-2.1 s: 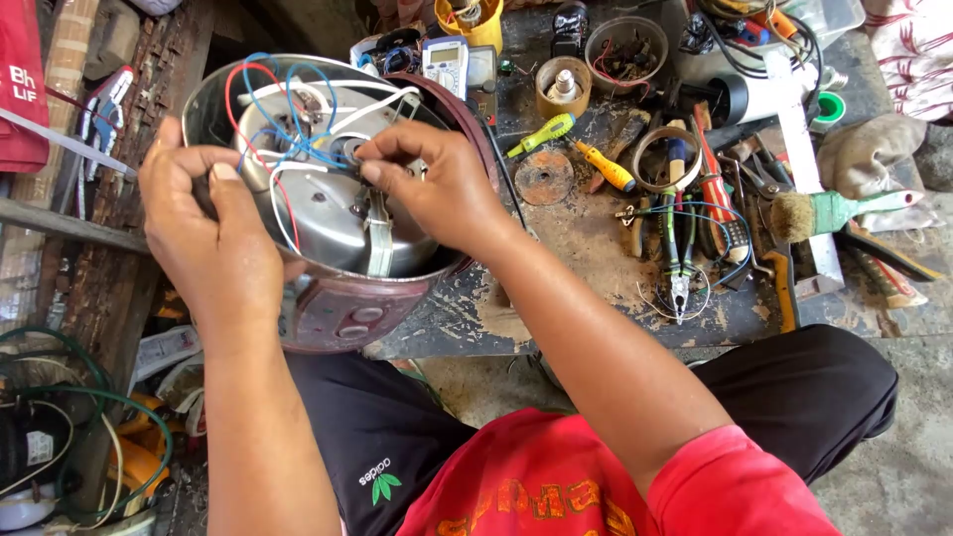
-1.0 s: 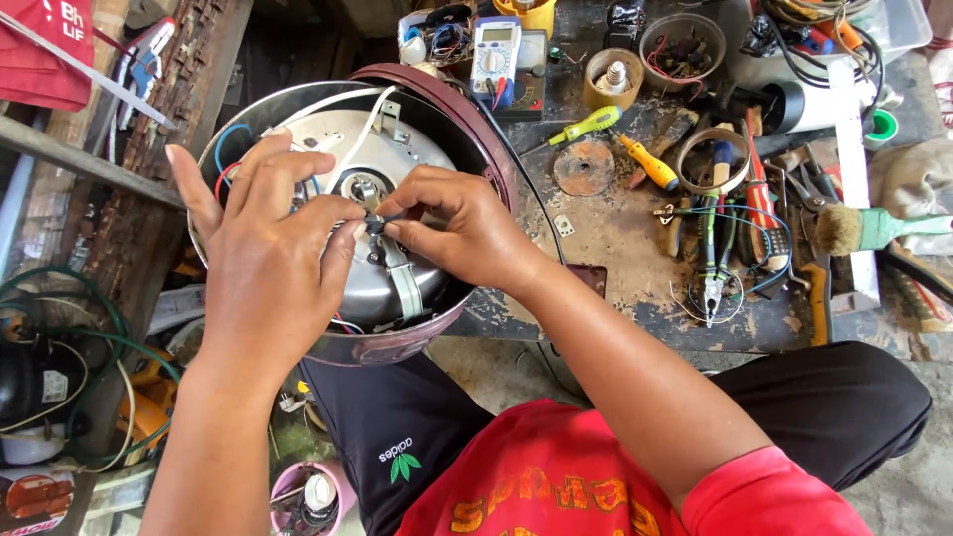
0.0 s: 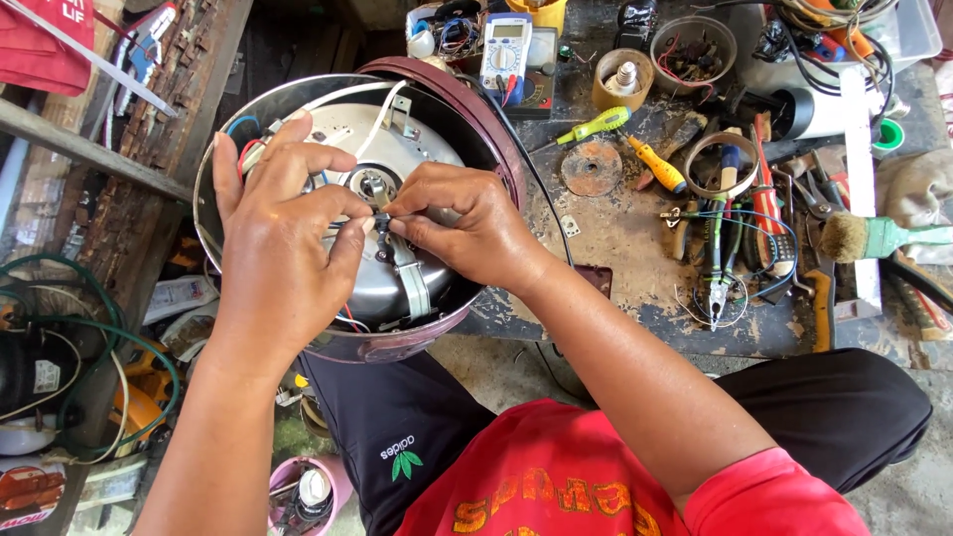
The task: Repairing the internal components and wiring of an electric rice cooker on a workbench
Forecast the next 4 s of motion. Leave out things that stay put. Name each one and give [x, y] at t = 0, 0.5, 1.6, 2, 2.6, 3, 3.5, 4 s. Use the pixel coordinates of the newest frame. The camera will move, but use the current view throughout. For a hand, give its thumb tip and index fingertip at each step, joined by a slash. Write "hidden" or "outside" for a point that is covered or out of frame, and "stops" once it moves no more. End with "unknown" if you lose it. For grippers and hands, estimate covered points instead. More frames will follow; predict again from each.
maroon and steel rice cooker: [354, 208] [355, 214] [355, 217] [353, 220] [328, 227] [303, 242] [325, 242] [333, 241]
left hand: [355, 231]/[367, 229] [354, 236]/[349, 233] [334, 232]/[337, 228] [328, 235]/[329, 225] [241, 214]/[215, 159] [217, 205]/[210, 168] [306, 219]/[323, 210] [332, 225]/[335, 213]
right hand: [397, 229]/[393, 223] [399, 227]/[393, 220] [397, 225]/[394, 217] [398, 228]/[396, 220] [411, 241]/[372, 209] [422, 229]/[378, 200] [408, 222]/[394, 202] [414, 221]/[396, 197]

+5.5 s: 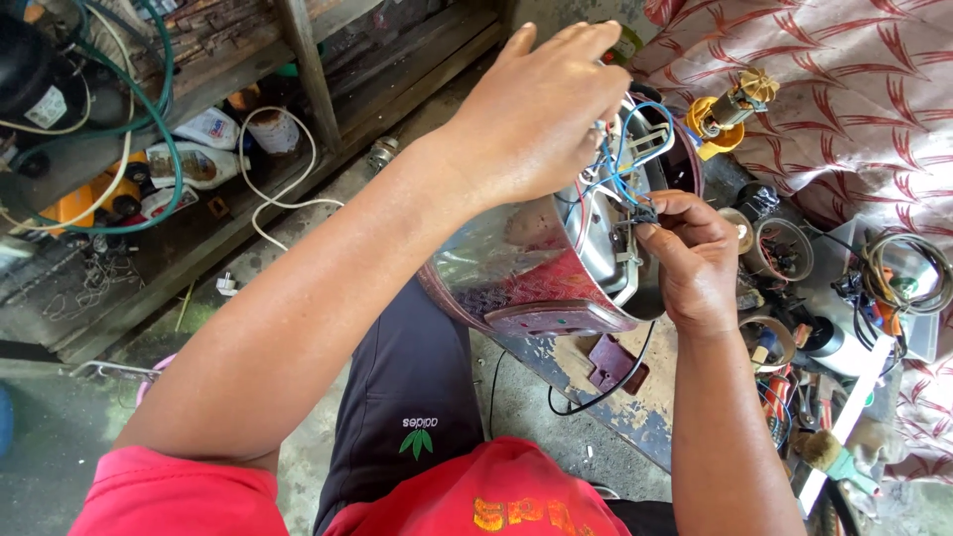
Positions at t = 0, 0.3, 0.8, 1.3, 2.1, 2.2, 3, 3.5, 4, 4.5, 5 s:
maroon and steel rice cooker: [554, 208] [562, 207] [572, 208] [580, 208] [595, 212] [593, 211] [600, 213] [612, 211] [620, 212] stops
left hand: [577, 132]/[588, 125] [562, 133]/[581, 105] [632, 162]/[598, 143] [627, 132]/[624, 115] [593, 186]/[584, 169] [599, 165]/[593, 170] [618, 148]/[616, 144] [617, 160]/[622, 152] [601, 157]/[605, 148] [599, 150]/[600, 145] [603, 147]/[602, 143]
right hand: [647, 234]/[652, 207] [644, 237]/[654, 212] [636, 236]/[644, 214] [641, 232]/[650, 212] [647, 237]/[653, 219] [646, 239]/[654, 220] [646, 241]/[654, 221] [677, 268]/[682, 212] [671, 267]/[663, 222] stops

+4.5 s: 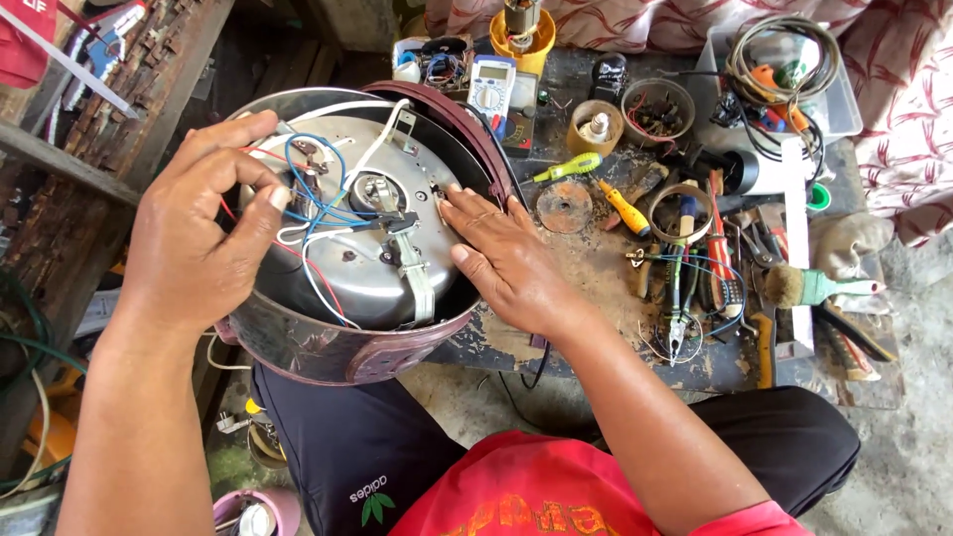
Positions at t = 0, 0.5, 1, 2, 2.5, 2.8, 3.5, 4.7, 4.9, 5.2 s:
maroon and steel rice cooker: [365, 231] [366, 227] [366, 225] [401, 242] [398, 226] [394, 240] [390, 238] [396, 234] stops
left hand: [278, 203]/[272, 199] [279, 199]/[272, 196] [298, 202]/[290, 202] [407, 284]/[385, 289] [405, 280]/[413, 249] [387, 284]/[389, 227] [374, 287]/[380, 229] [354, 295]/[362, 259] [352, 299]/[358, 274] [350, 298]/[361, 277]
right hand: [457, 249]/[440, 205] [460, 245]/[440, 204] [464, 249]/[445, 206] [491, 307]/[487, 254] [464, 364]/[472, 343] [409, 392]/[430, 365] [414, 370]/[425, 351] [452, 376]/[452, 367] stops

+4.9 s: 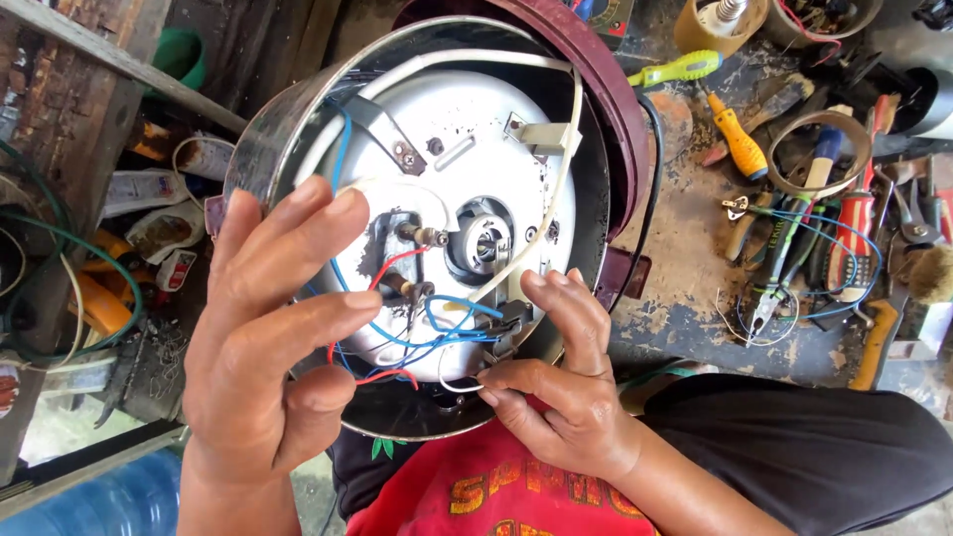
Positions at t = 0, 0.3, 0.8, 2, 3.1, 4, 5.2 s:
maroon and steel rice cooker: [439, 223] [436, 219] [433, 226] [380, 303] [300, 321] [316, 307] [324, 294]
left hand: [354, 384]/[373, 313] [353, 379]/[378, 312] [357, 384]/[394, 302] [280, 401]/[318, 321] [258, 398]/[235, 336] [296, 404]/[264, 404] [256, 404]/[231, 402]
right hand: [484, 387]/[485, 378] [484, 385]/[486, 374] [485, 392]/[487, 381] [448, 441]/[449, 421] [324, 326]/[269, 260] [332, 326]/[332, 324] [692, 267]/[697, 250]

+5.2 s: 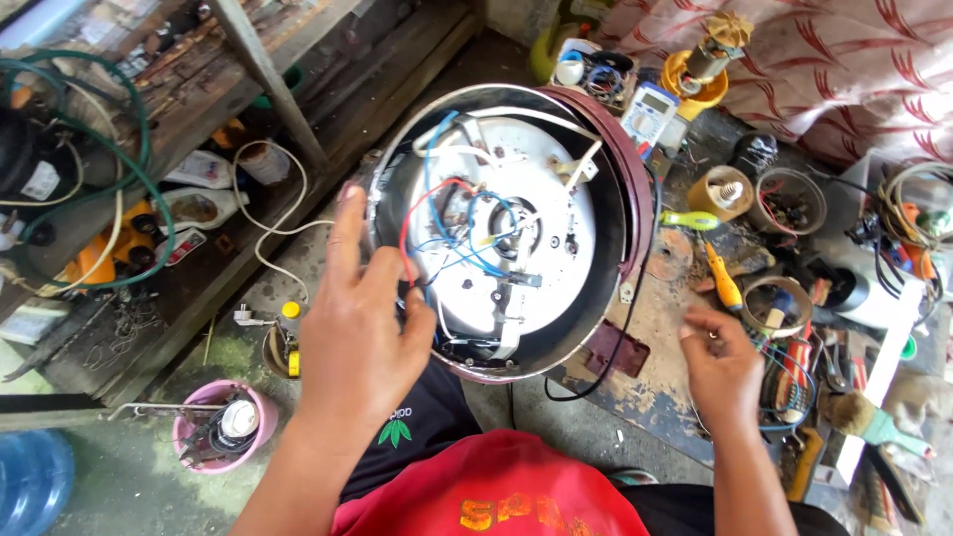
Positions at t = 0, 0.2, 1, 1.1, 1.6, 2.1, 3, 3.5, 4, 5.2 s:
maroon and steel rice cooker: [506, 234] [496, 227] [479, 223] [482, 227] [507, 229] stops
orange-yellow handled screwdriver: [721, 277] [721, 277] [721, 277] [721, 277] [729, 279] [740, 330] [729, 340] [743, 338] [775, 294] [703, 273]
left hand: [411, 301]/[408, 287] [405, 305]/[406, 282] [392, 308]/[394, 281] [398, 308]/[397, 287] [409, 299]/[408, 280] stops
right hand: [685, 334]/[690, 322] [669, 366]/[671, 355] [706, 333]/[710, 321] [713, 307]/[733, 291] [727, 299]/[752, 295] [754, 337]/[770, 338] [731, 345]/[752, 341] [740, 343]/[761, 340] [789, 297]/[811, 280] [690, 274]/[727, 267]

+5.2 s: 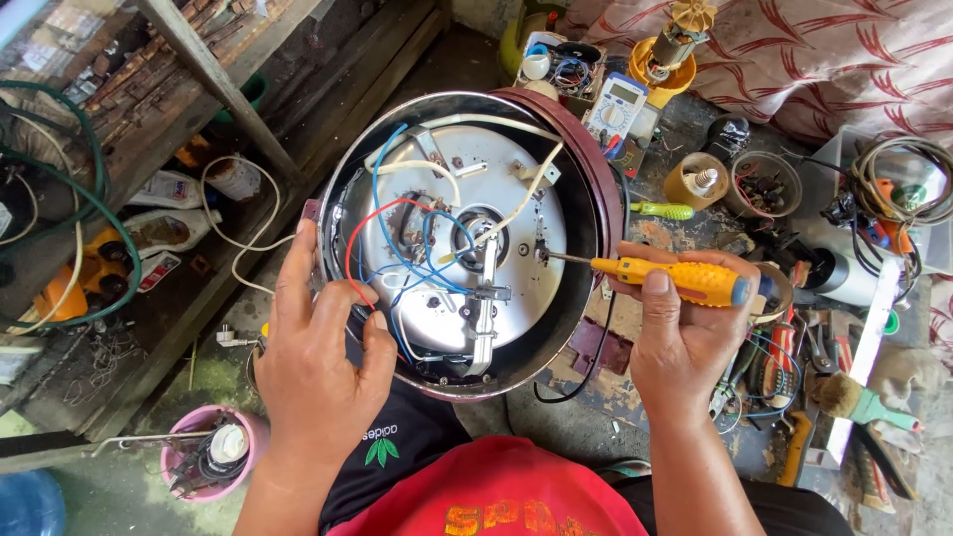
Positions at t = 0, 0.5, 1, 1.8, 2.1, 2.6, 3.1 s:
orange-yellow handled screwdriver: [666, 275] [651, 282] [742, 316] [565, 262] [562, 261] [566, 261] [626, 285]
right hand: [658, 274]/[693, 265] [638, 281]/[681, 269] [745, 317]/[775, 297] [556, 274]/[551, 252] [553, 273]/[552, 251] [555, 273]/[553, 253] [597, 281]/[638, 236]

